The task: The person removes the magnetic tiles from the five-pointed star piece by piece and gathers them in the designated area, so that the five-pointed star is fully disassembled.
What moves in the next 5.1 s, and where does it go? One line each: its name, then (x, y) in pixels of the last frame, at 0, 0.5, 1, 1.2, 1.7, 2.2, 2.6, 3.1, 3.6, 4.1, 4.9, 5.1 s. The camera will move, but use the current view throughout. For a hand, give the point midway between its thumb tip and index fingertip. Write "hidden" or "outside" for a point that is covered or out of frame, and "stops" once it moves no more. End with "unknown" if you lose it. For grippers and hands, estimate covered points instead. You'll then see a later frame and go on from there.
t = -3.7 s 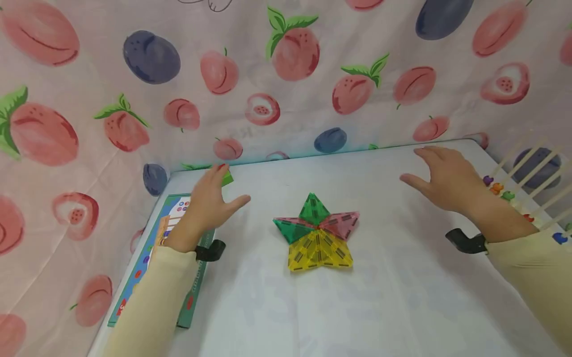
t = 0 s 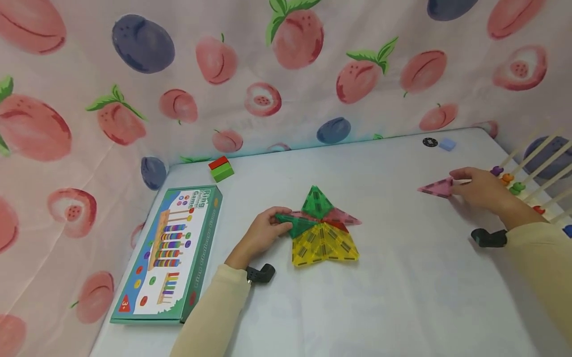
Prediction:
right hand: (447, 179) (429, 185) (434, 187) (433, 185) (432, 184) (428, 185) (356, 213) (346, 218) (337, 216) (334, 214) (339, 217) (342, 214)

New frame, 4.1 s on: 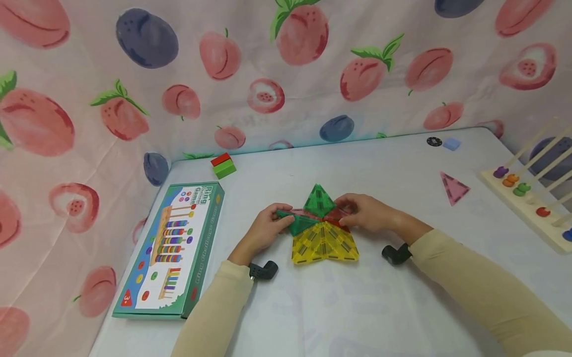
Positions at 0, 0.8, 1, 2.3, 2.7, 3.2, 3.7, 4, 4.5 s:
pink triangular magnetic tile: (337, 213) (341, 214) (346, 209) (440, 188) (434, 190) (428, 191) (439, 188) stops
right hand: (336, 213) (341, 215) (344, 213) (437, 177) (428, 187) (422, 186) (435, 168) (439, 181) (441, 184)

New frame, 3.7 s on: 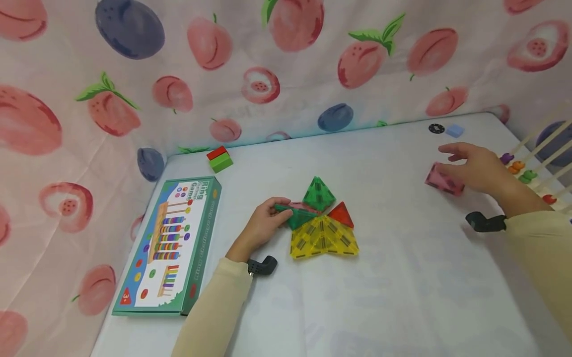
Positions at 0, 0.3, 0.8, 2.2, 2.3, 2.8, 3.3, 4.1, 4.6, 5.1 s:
yellow triangular magnetic tile: (344, 235) (344, 235) (344, 235) (344, 235) (344, 235) (341, 230) (358, 229) (493, 217) (494, 203) (505, 205)
right hand: (437, 158) (442, 171) (444, 175) (391, 188) (372, 198) (342, 222) (358, 227) (494, 209) (498, 203) (420, 204)

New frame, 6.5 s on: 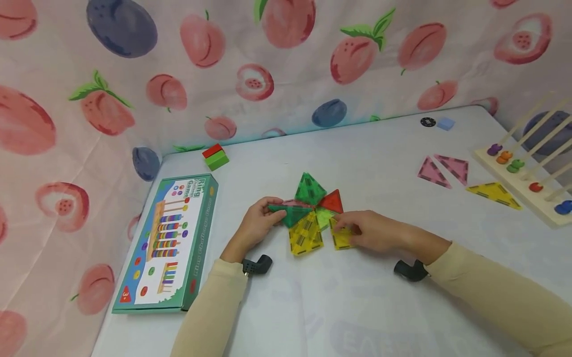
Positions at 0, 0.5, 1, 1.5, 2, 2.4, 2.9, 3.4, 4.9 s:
yellow triangular magnetic tile: (341, 234) (423, 216) (476, 212) (479, 203) (487, 212) stops
yellow triangular magnetic tile: (310, 240) (310, 240) (310, 240) (310, 240) (310, 240) (310, 240) (308, 240) (315, 244) (337, 215)
yellow triangular magnetic tile: (299, 233) (299, 233) (299, 233) (299, 233) (299, 233) (299, 233) (299, 233) (302, 241) (337, 231)
dark green triangular magnetic tile: (294, 215) (294, 215) (294, 215) (294, 215) (294, 215) (294, 215) (294, 215) (294, 222) (313, 229)
right hand: (343, 236) (421, 215) (483, 206) (472, 208) (446, 200) (348, 232) (318, 237) (321, 235) (340, 206)

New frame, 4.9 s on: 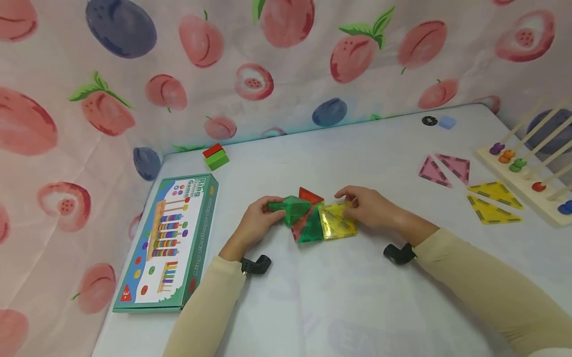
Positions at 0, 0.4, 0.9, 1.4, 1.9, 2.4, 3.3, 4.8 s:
yellow triangular magnetic tile: (336, 215) (362, 216) (430, 203) (440, 199) stops
yellow triangular magnetic tile: (336, 231) (335, 231) (335, 231) (335, 231) (333, 231) (331, 234) (412, 226) (428, 210)
right hand: (340, 206) (361, 210) (428, 195) (435, 183) (345, 228) (332, 226) (411, 224) (431, 208)

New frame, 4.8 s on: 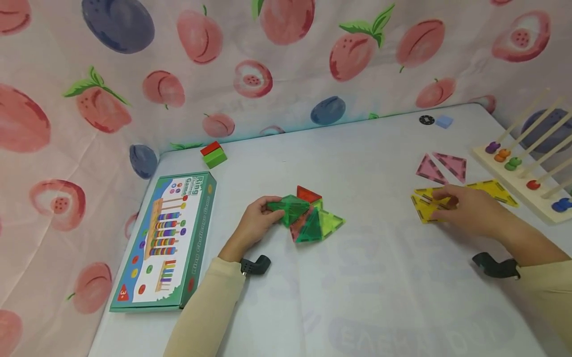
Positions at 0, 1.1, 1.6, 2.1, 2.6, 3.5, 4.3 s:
dark green triangular magnetic tile: (311, 229) (311, 229) (320, 213) (315, 200) (328, 204) (341, 208) (384, 170)
left hand: (285, 206) (284, 207) (286, 214) (293, 229) (299, 214) (304, 220) (304, 219)
right hand: (429, 206) (325, 247) (325, 221) (327, 196) (334, 203) (340, 210) (387, 164)

